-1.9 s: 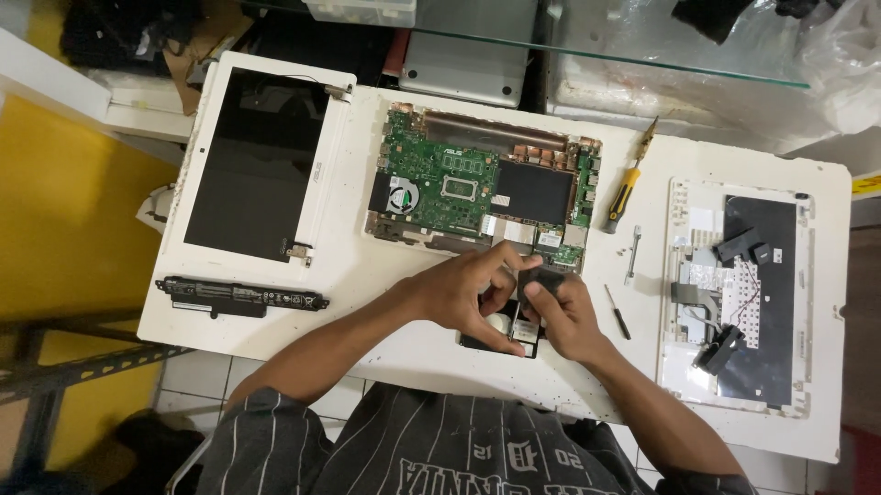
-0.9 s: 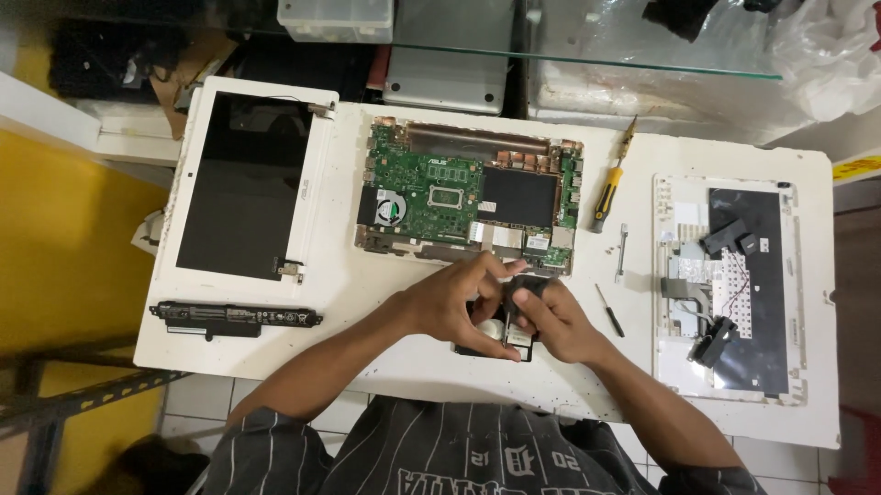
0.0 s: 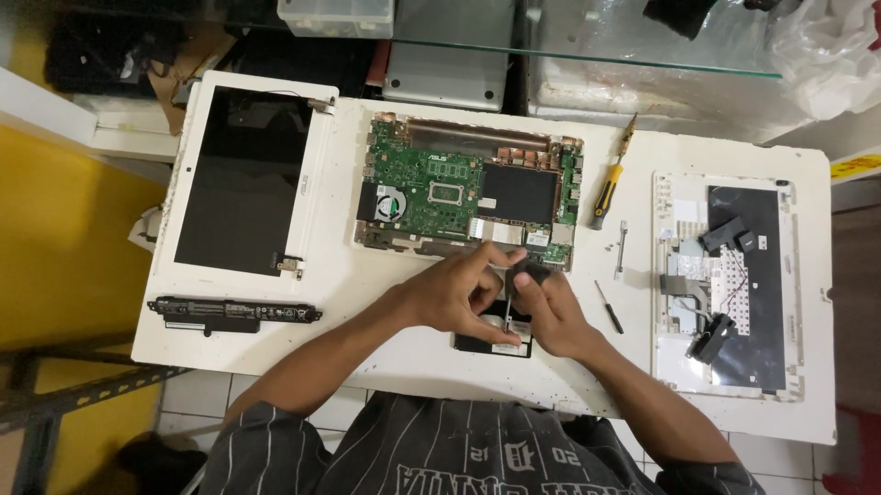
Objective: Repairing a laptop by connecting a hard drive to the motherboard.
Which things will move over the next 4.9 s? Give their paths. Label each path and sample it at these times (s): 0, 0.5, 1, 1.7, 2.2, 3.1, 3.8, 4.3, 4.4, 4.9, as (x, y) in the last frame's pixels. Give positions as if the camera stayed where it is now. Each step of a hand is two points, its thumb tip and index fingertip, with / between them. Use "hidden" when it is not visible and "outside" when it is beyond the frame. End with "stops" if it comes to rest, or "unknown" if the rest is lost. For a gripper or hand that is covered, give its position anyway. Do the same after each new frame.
black scrubbing pad: (530, 275) (532, 279) (534, 281) (538, 274) (520, 286) (507, 293) (514, 287) (514, 297) (522, 297) (567, 258)
left hand: (514, 346)/(509, 275) (514, 351)/(513, 286) (516, 352)/(518, 282) (514, 348)/(512, 286) (512, 343)/(510, 264) (492, 340)/(497, 266) (489, 349)/(508, 266) (495, 334)/(528, 246) (499, 333)/(535, 245) (494, 344)/(538, 257)
right hand: (520, 274)/(526, 324) (530, 278)/(527, 326) (530, 282)/(525, 324) (537, 268)/(520, 306) (516, 284)/(519, 327) (504, 293)/(514, 337) (507, 294)/(521, 340) (509, 300)/(511, 347) (512, 293)/(518, 338) (566, 258)/(548, 299)

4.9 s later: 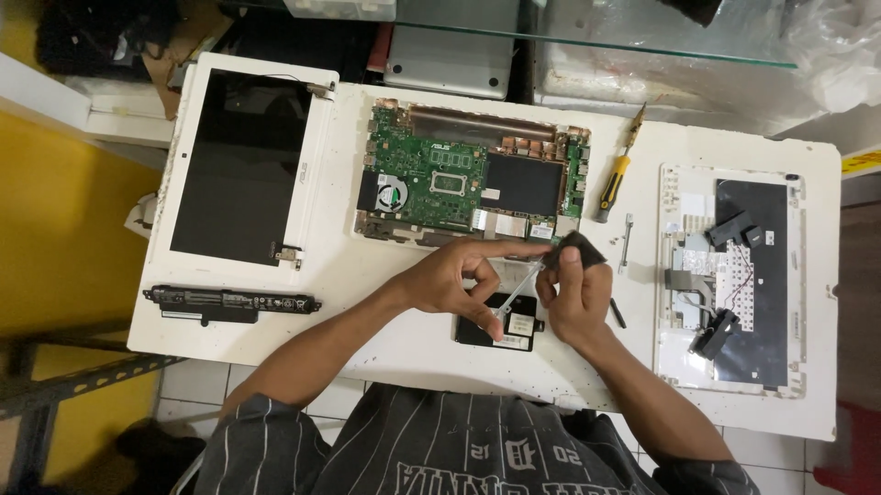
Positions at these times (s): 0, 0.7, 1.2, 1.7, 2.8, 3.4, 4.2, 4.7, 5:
thin silver metal bracket: (518, 290) (520, 271) (523, 268) (523, 271) (523, 279) (521, 286) (519, 282) (522, 282) (530, 296)
black scrubbing pad: (574, 252) (530, 311) (528, 291) (529, 301) (525, 287) (521, 290) (527, 296) (529, 283) (558, 272)
left hand: (498, 339)/(544, 250) (510, 322)/(537, 226) (515, 318)/(540, 223) (516, 322)/(539, 226) (508, 333)/(541, 235) (502, 339)/(542, 241) (501, 336)/(538, 239) (506, 340)/(541, 237) (518, 352)/(553, 251)
right hand: (574, 252)/(553, 293) (519, 308)/(535, 350) (518, 291)/(525, 314) (517, 302)/(525, 311) (525, 288)/(509, 328) (525, 287)/(515, 330) (521, 298)/(507, 321) (528, 287)/(519, 323) (557, 277)/(542, 292)

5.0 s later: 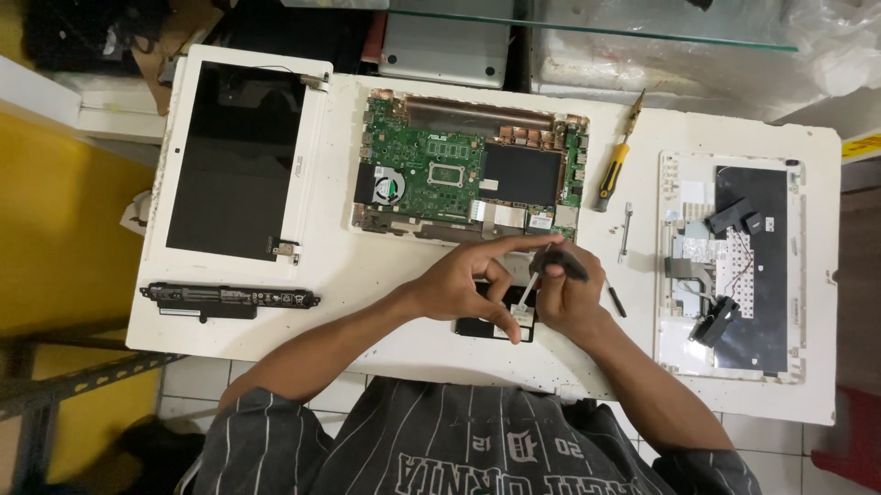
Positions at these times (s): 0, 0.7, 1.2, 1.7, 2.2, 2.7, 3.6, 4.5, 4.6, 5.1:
thin silver metal bracket: (530, 287) (528, 296) (522, 291) (521, 290) (518, 279) (531, 290) (526, 295) (519, 258) (518, 264) (513, 264)
black scrubbing pad: (557, 263) (563, 257) (557, 263) (522, 288) (518, 307) (534, 309) (557, 268) (525, 270) (520, 269) (531, 242)
left hand: (518, 344)/(552, 242) (508, 353)/(546, 256) (507, 350)/(546, 248) (501, 345)/(543, 244) (501, 341)/(539, 236) (509, 352)/(556, 250) (495, 356)/(547, 264) (509, 307)/(532, 210) (508, 315)/(535, 221) (507, 315)/(535, 221)
right hand: (557, 268)/(541, 283) (563, 255)/(531, 299) (549, 269)/(528, 304) (511, 303)/(527, 344) (506, 313)/(514, 330) (539, 319)/(511, 327) (567, 262)/(540, 312) (508, 276)/(533, 314) (500, 271)/(524, 307) (524, 246)/(536, 223)

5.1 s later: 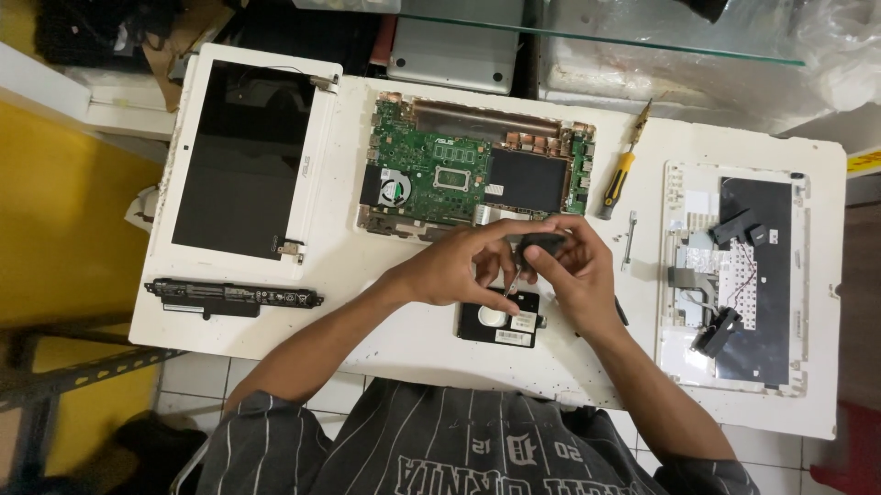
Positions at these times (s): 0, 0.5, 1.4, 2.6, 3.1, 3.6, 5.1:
thin silver metal bracket: (522, 268) (523, 266) (523, 263) (512, 247) (518, 253) stops
black scrubbing pad: (540, 247) (544, 244) (523, 281) (527, 285) (533, 273) stops
left hand: (515, 319)/(544, 226) (514, 315)/(544, 218) (514, 314)/(538, 224) (511, 300)/(523, 204) (518, 306)/(530, 207) stops
right hand: (533, 251)/(545, 228) (537, 250)/(538, 239) (536, 272)/(519, 274) (518, 292)/(515, 277) (524, 282)/(524, 266) (531, 284)/(531, 268) (530, 282)/(529, 272)

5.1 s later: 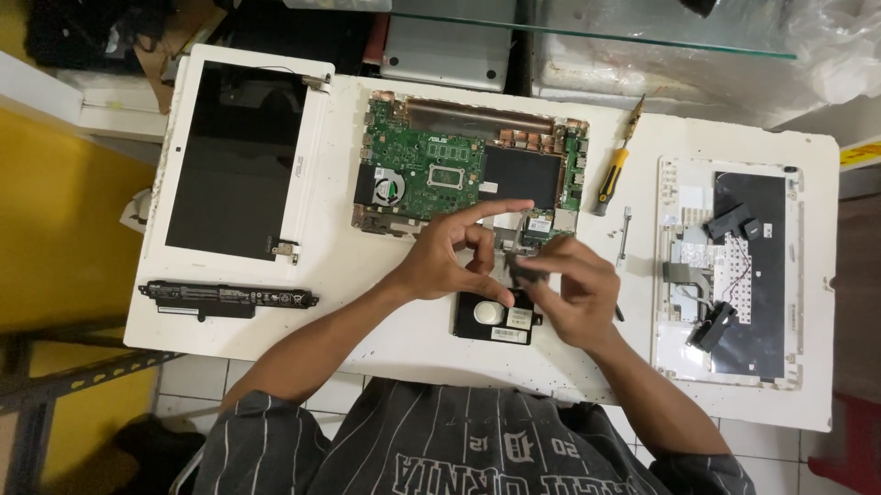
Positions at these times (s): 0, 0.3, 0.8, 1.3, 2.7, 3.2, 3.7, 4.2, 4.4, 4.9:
black scrubbing pad: (527, 272) (524, 275) (534, 273) (527, 286) (524, 278) (529, 267) (531, 265) (542, 244) (545, 242) (517, 293)
left hand: (510, 307)/(525, 208) (511, 308)/(525, 208) (508, 312)/(524, 211) (509, 306)/(522, 208) (510, 310)/(527, 212) (510, 314)/(529, 214) (507, 311)/(526, 213) (508, 319)/(537, 228) (506, 317)/(533, 229) (507, 315)/(533, 219)
right hand: (523, 279)/(521, 268) (517, 283)/(514, 269) (528, 275)/(525, 264) (526, 293)/(523, 283) (516, 282)/(517, 269) (522, 275)/(519, 264) (523, 270)/(524, 259) (554, 235)/(541, 242) (557, 230)/(545, 236) (510, 299)/(508, 291)

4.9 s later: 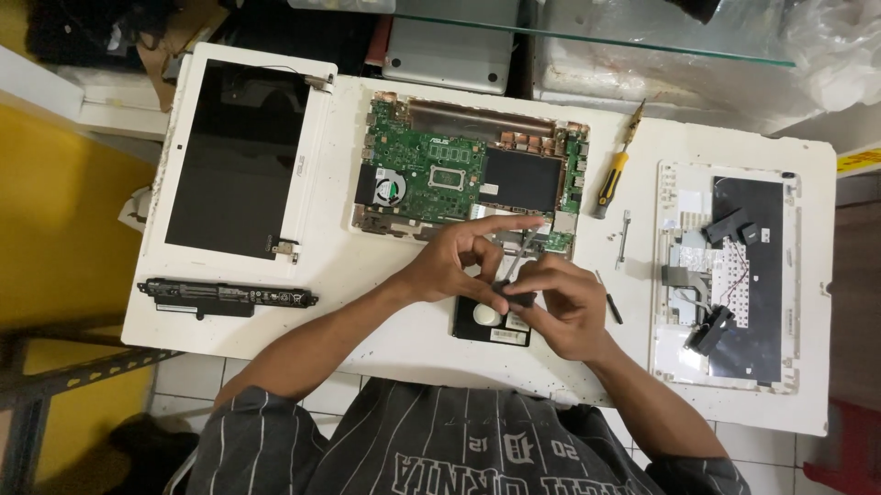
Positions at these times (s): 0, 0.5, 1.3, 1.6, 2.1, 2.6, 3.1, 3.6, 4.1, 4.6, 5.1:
thin silver metal bracket: (518, 261) (519, 268) (517, 264) (517, 261) (513, 266) (513, 272) (519, 283) (515, 272) (516, 278) (508, 275) (505, 290)
black scrubbing pad: (518, 293) (535, 251) (539, 248) (527, 272) (509, 298) (532, 256) (549, 264) (530, 265) (510, 297) (533, 261) (526, 271)
left hand: (507, 314)/(534, 220) (508, 320)/(538, 229) (506, 312)/(535, 227) (508, 310)/(535, 221) (501, 319)/(530, 225) (498, 324)/(531, 234) (507, 338)/(549, 243) (507, 321)/(535, 233) (502, 324)/(537, 241) (502, 318)/(534, 239) (495, 340)/(527, 249)
right hand: (511, 299)/(509, 291) (546, 246)/(533, 251) (544, 244)/(534, 240) (524, 274)/(519, 261) (514, 295)/(502, 290) (540, 242)/(526, 248) (547, 251)/(546, 257) (530, 259)/(525, 258) (520, 280)/(505, 281) (542, 247)/(527, 247) (533, 255)/(516, 261)

